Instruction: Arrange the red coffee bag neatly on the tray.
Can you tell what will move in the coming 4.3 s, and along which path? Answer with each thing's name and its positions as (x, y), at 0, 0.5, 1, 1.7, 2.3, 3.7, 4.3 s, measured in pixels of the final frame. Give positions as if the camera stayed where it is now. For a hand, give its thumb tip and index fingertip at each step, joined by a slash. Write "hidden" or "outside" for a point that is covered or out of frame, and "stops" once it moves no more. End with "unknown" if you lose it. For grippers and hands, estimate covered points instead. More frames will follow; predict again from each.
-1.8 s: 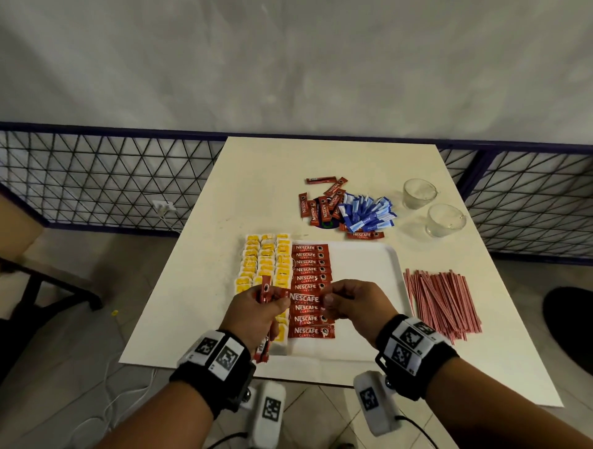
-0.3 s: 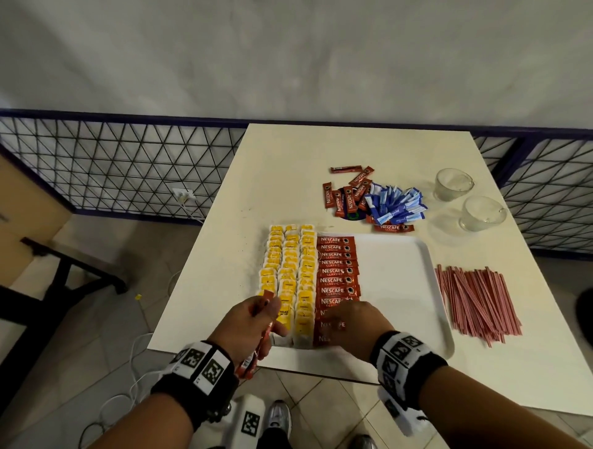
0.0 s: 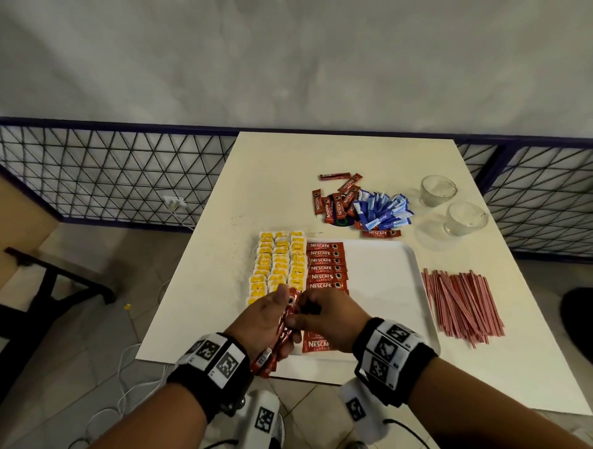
bunch of red Nescafe sachets: (276, 337) (274, 325) (281, 320) (263, 325) (257, 324) (233, 278) hidden
red Nescafe sachet: (289, 310) (318, 300) (327, 315) (325, 346) (318, 348) (328, 351) (328, 351)
red Nescafe sachet: hidden hidden hidden hidden hidden (286, 254) (326, 244)
left hand: (285, 281)/(300, 320) (299, 303)/(299, 304) (301, 309)/(301, 311) (280, 324)/(279, 326) (273, 327)/(272, 327) (258, 258)/(258, 269) (246, 267)/(248, 272)
right hand: (285, 318)/(296, 320) (331, 287)/(334, 297) (341, 312)/(341, 309) (340, 345)/(344, 338) (328, 343)/(321, 338) (313, 252)/(309, 260) (344, 240)/(342, 244)

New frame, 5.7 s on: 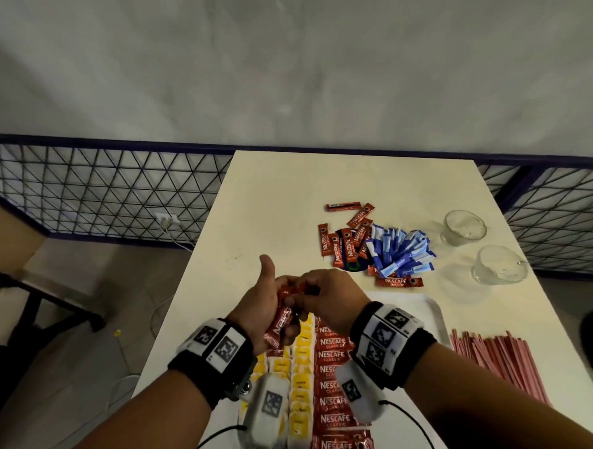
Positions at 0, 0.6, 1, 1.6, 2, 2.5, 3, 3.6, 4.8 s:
red Nescafe sachet: (285, 304) (315, 288) (343, 307) (336, 308) (336, 307) hidden hidden (336, 307) (336, 307)
red Nescafe sachet: hidden hidden hidden hidden hidden (280, 321) (313, 286) (338, 320) (337, 317)
left hand: (271, 255)/(311, 290) (306, 287)/(303, 295) (257, 307)/(252, 321) (257, 314)/(250, 328) (255, 308)/(247, 332) (282, 263)/(311, 291) (294, 289)/(299, 296) (250, 316)/(246, 328) (253, 331)/(249, 337)
right hand: (287, 298)/(294, 303) (330, 283)/(330, 292) (359, 304)/(361, 312) (346, 304)/(362, 313) (346, 300)/(364, 310) (289, 297)/(293, 301) (333, 280)/(331, 286) (359, 320)/(360, 323) (353, 311)/(358, 319)

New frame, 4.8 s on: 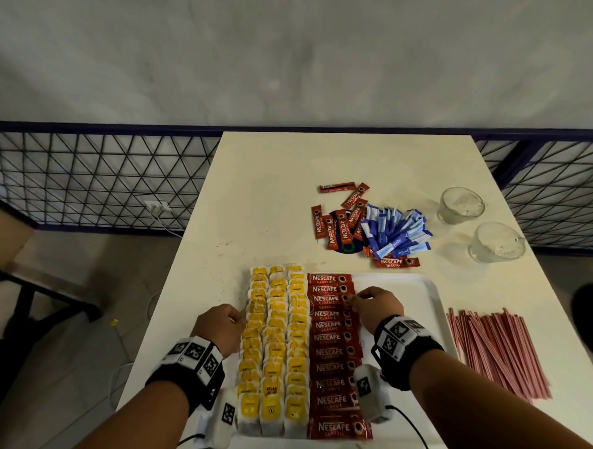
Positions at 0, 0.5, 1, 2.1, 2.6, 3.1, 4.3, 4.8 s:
left hand: (246, 318)/(243, 324) (239, 306)/(236, 315) unknown

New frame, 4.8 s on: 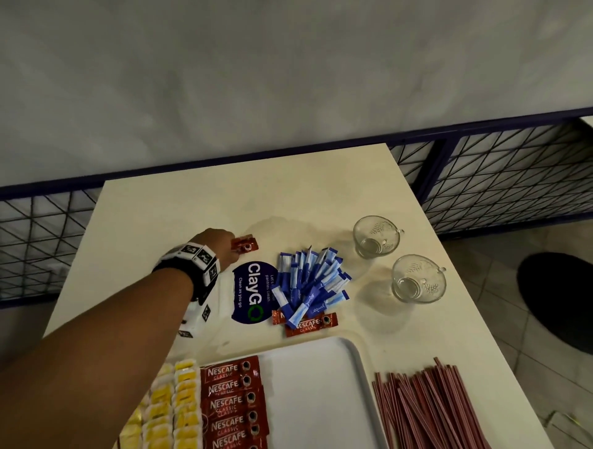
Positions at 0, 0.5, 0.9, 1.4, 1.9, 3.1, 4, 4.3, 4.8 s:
red Nescafe sachet: hidden hidden outside outside (234, 440) hidden hidden hidden (227, 407)

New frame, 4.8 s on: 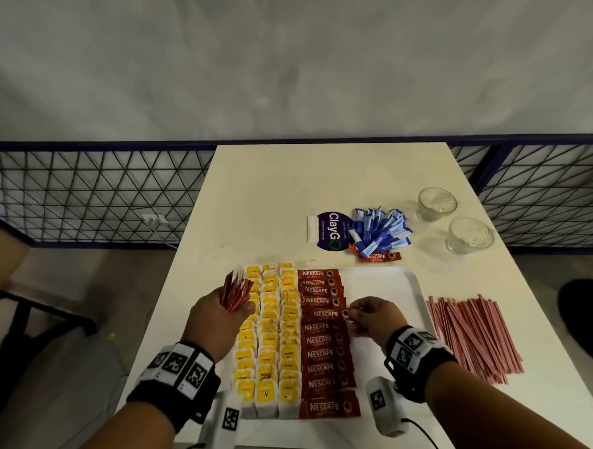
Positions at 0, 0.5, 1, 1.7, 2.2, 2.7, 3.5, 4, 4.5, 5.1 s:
bunch of red Nescafe sachets: (235, 293) (226, 302) (249, 300) (262, 284) (261, 282) (239, 303) (234, 308) (265, 301) (258, 284) (253, 296)
red Nescafe sachet: hidden hidden hidden (301, 295) (328, 297) (325, 325) (323, 325) hidden hidden hidden
red Nescafe sachet: hidden hidden hidden hidden hidden hidden hidden (275, 305) (289, 296) (331, 322)
left hand: (253, 300)/(247, 297) (243, 309)/(238, 306) (269, 316)/(261, 322) (284, 291)/(286, 301) (282, 292)/(278, 291) (258, 312)/(254, 311) (254, 312)/(251, 318) (293, 310)/(285, 327) (280, 300)/(281, 291) (270, 309)/(271, 314)
right hand: (353, 315)/(352, 313) (340, 307)/(345, 316) (306, 282)/(310, 287) (317, 286)/(315, 287) (348, 293)/(345, 295) (338, 320)/(347, 327) (334, 316)/(349, 326) (281, 298)/(292, 299) (313, 282)/(310, 289) (359, 318)/(357, 321)

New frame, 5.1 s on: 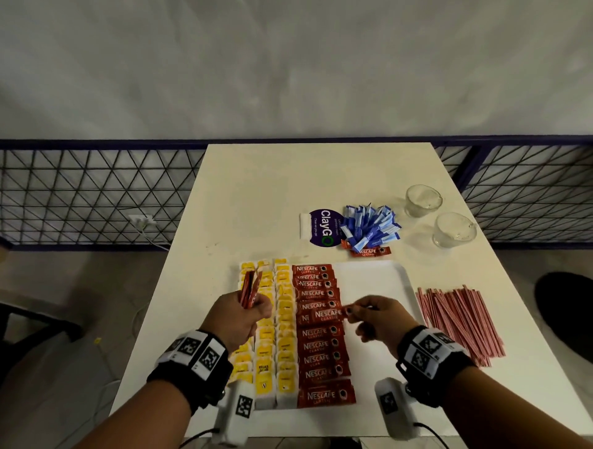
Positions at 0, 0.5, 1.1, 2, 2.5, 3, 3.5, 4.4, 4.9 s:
bunch of red Nescafe sachets: (250, 290) (235, 304) (240, 303) hidden hidden hidden hidden hidden hidden
red Nescafe sachet: (327, 314) (320, 329) stops
red Nescafe sachet: hidden hidden hidden (302, 303) (330, 338) (322, 343) stops
red Nescafe sachet: hidden hidden hidden (265, 289) (255, 304) (251, 313) (277, 325) (310, 326) (325, 358)
left hand: (267, 302)/(268, 307) (252, 316)/(253, 320) (255, 314)/(254, 325) (280, 304)/(279, 311) (267, 315)/(265, 326) (263, 322)/(261, 332) (287, 338)/(287, 350) (290, 327)/(293, 319) (245, 351)/(241, 353)
right hand: (353, 310)/(351, 313) (334, 325)/(341, 332) (333, 305)/(346, 316) (323, 295)/(320, 294) (353, 333)/(351, 336) (336, 334)/(347, 341) (287, 315)/(286, 308) (327, 320)/(329, 319) (346, 354)/(344, 356)

